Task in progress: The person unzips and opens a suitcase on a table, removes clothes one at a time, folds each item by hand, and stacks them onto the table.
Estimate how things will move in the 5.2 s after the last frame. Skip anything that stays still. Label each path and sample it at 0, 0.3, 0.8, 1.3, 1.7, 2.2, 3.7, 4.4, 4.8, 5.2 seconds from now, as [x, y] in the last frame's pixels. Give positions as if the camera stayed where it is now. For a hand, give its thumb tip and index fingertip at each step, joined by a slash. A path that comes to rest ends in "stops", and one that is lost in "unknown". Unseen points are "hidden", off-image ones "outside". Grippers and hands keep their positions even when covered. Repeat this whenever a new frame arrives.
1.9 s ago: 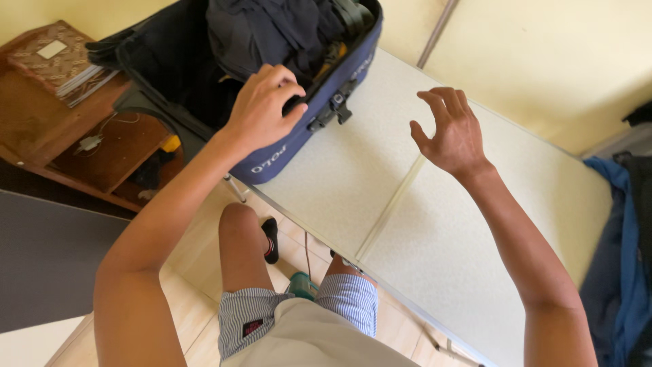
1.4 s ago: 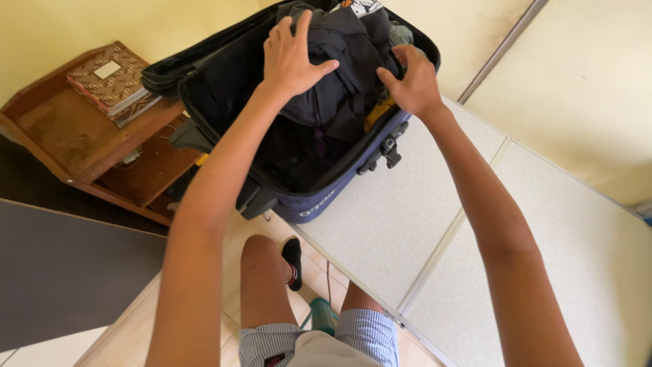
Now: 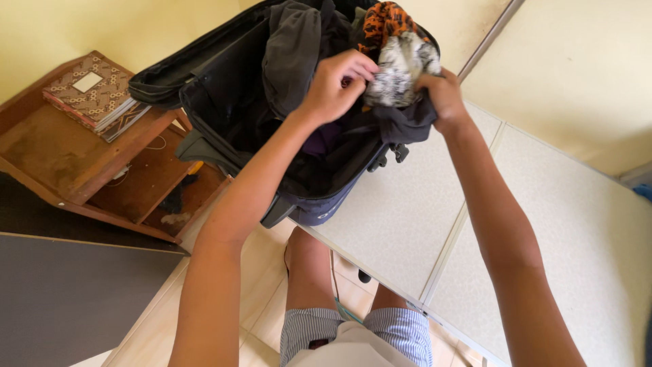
black T-shirt with orange and white print: [397, 69] [436, 97] [453, 161] [456, 151] [494, 168] [511, 211] [592, 288] outside outside outside
left hand: [366, 85]/[377, 72] [373, 76]/[373, 47] [402, 83]/[422, 73] [431, 66]/[449, 58] [411, 141]/[469, 90] [495, 169]/[515, 170] [474, 213]/[496, 212] [566, 276]/[611, 265] outside outside
right hand: [414, 85]/[412, 73] [485, 100]/[467, 96] [471, 174]/[474, 160] [439, 162]/[447, 147] [517, 188]/[512, 166] [529, 247]/[524, 218] outside outside outside outside

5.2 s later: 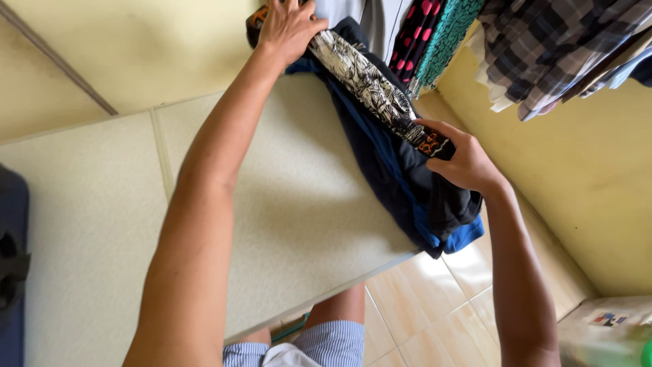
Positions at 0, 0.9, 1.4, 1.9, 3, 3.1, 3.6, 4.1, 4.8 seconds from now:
black T-shirt with orange and white print: [375, 94] [386, 82] [390, 81] [383, 80] [366, 159] stops
left hand: [296, 25]/[322, 21] [330, 37]/[360, 22] [329, 31]/[359, 9] [321, 104]/[320, 78] [173, 259]/[176, 251] [157, 261]/[158, 251] [99, 296]/[97, 298] outside outside
right hand: [432, 165]/[416, 123] [387, 161]/[410, 111] [393, 153]/[414, 108] [394, 140]/[412, 107] [295, 241]/[294, 235] [283, 241]/[283, 235] [259, 221]/[258, 217] [229, 226]/[228, 219] [14, 285]/outside

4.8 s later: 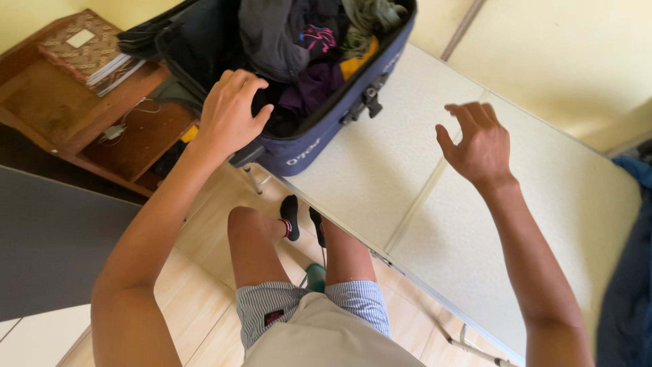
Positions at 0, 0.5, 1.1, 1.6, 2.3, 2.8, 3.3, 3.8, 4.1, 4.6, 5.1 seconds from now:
dark gray garment: [270, 39] [270, 39] [279, 19] [340, 29] [388, 78] [390, 92] [404, 94] [405, 75] [406, 72] [412, 88] [423, 131]
left hand: [269, 107]/[263, 87] [252, 42]/[224, 11] [274, 26]/[268, 29] [302, 28]/[312, 20] [381, 88]/[414, 42] [394, 79]/[421, 55] [339, 41]/[369, 25] [343, 31]/[366, 2] [330, 49]/[340, 27] [351, 59]/[352, 43] [350, 48]/[354, 41]
right hand: [442, 126]/[449, 112] [323, 50]/[320, 35] [292, 21]/[290, 19] [356, 35]/[354, 28] [435, 117]/[436, 114] [424, 110]/[415, 87] [429, 121]/[418, 102] [447, 123]/[433, 109] [455, 131]/[463, 99] [464, 148]/[482, 120] [473, 228]/[467, 203]

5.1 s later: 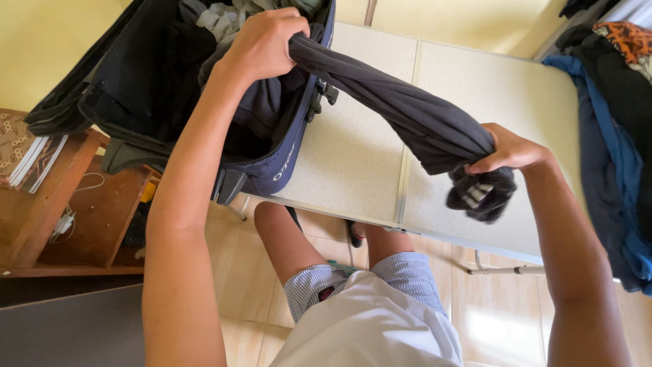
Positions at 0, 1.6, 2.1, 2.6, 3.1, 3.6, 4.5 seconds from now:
dark gray garment: [392, 102] outside outside outside outside outside outside
left hand: [299, 47]/[301, 39] [513, 100]/[509, 98] unknown
right hand: [474, 171]/[457, 152] outside outside outside outside outside [623, 209]/[623, 207]

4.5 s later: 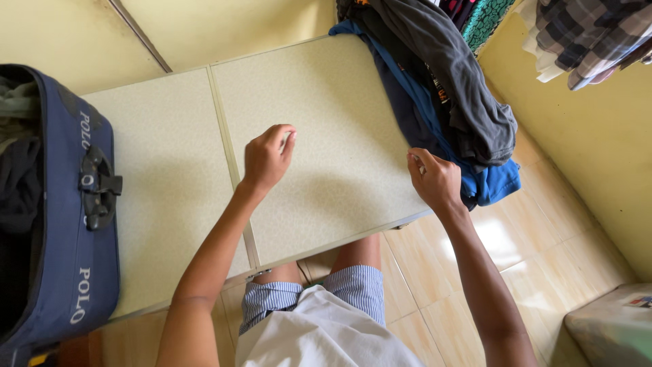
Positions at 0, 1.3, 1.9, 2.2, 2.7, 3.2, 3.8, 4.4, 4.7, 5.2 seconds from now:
olive green shirt: [17, 102] [17, 102] [17, 102] [17, 102] [17, 102] [17, 102] outside [34, 83] [84, 59] [81, 102]
left hand: [294, 133]/[292, 131] [193, 242]/[190, 240] [78, 292]/[71, 294] outside outside outside [26, 154]/outside [24, 143]/outside [27, 142]/outside [33, 123]/[21, 102]
right hand: [411, 154]/[412, 152] [345, 176]/[345, 168] [288, 158]/[282, 149] [209, 169]/[200, 158] [44, 201]/[19, 195] outside outside [68, 49]/[53, 30] [136, 15]/outside [125, 123]/[126, 91]

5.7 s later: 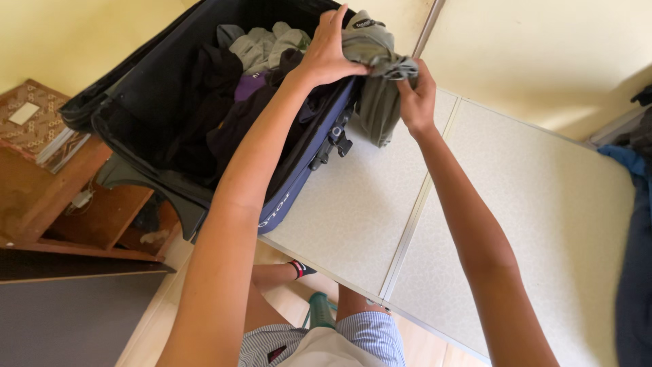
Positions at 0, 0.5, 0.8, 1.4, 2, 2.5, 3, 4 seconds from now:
olive green shirt: [377, 71] [413, 112] [411, 119] [434, 170] [469, 191] [463, 244] [491, 284] [600, 305]
left hand: [365, 68]/[347, 8] [376, 80]/[363, 21] [378, 49]/[382, 22] [445, 140]/[463, 67] [460, 93]/[461, 93] [435, 184]/[486, 103] [509, 199]/[544, 194] [541, 170]/[564, 164]
right hand: [397, 73]/[395, 65] [492, 122]/[476, 119] [473, 163]/[464, 171] [462, 133]/[480, 102] [526, 167]/[498, 149] [493, 211]/[487, 173] [519, 254]/[508, 208] outside/[577, 327]

